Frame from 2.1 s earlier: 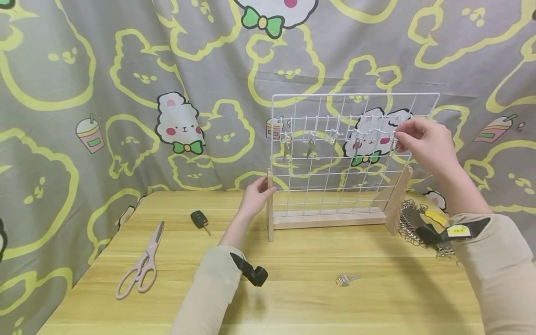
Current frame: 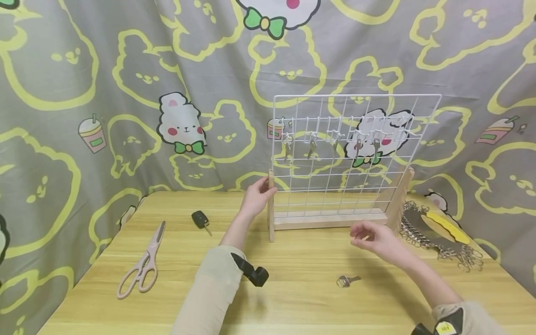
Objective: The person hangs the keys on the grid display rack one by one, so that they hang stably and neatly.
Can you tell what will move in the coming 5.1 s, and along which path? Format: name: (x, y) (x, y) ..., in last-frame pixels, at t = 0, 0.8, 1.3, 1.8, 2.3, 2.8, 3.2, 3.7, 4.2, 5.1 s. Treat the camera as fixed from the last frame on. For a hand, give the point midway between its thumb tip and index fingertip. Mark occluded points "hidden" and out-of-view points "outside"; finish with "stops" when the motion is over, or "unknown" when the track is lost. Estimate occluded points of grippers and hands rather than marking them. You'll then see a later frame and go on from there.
small silver key on ring: (347, 280) (342, 281) (342, 282) (345, 280) (348, 267) (361, 245) (378, 218) (392, 191) (411, 163) hidden
right hand: (353, 238) (342, 283) (340, 286) (342, 279) (352, 264) (364, 241) (382, 213) (397, 184) (417, 156) unknown

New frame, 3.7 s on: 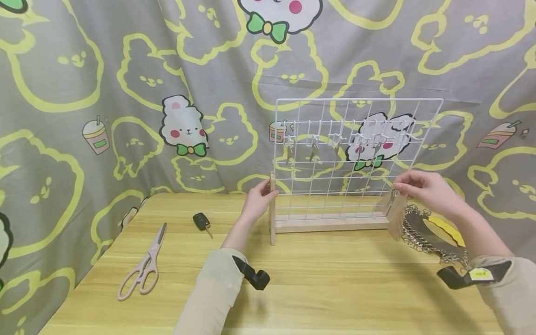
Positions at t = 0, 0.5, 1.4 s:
small silver key on ring: (394, 195) (413, 166) hidden
right hand: (399, 187) (419, 159) unknown

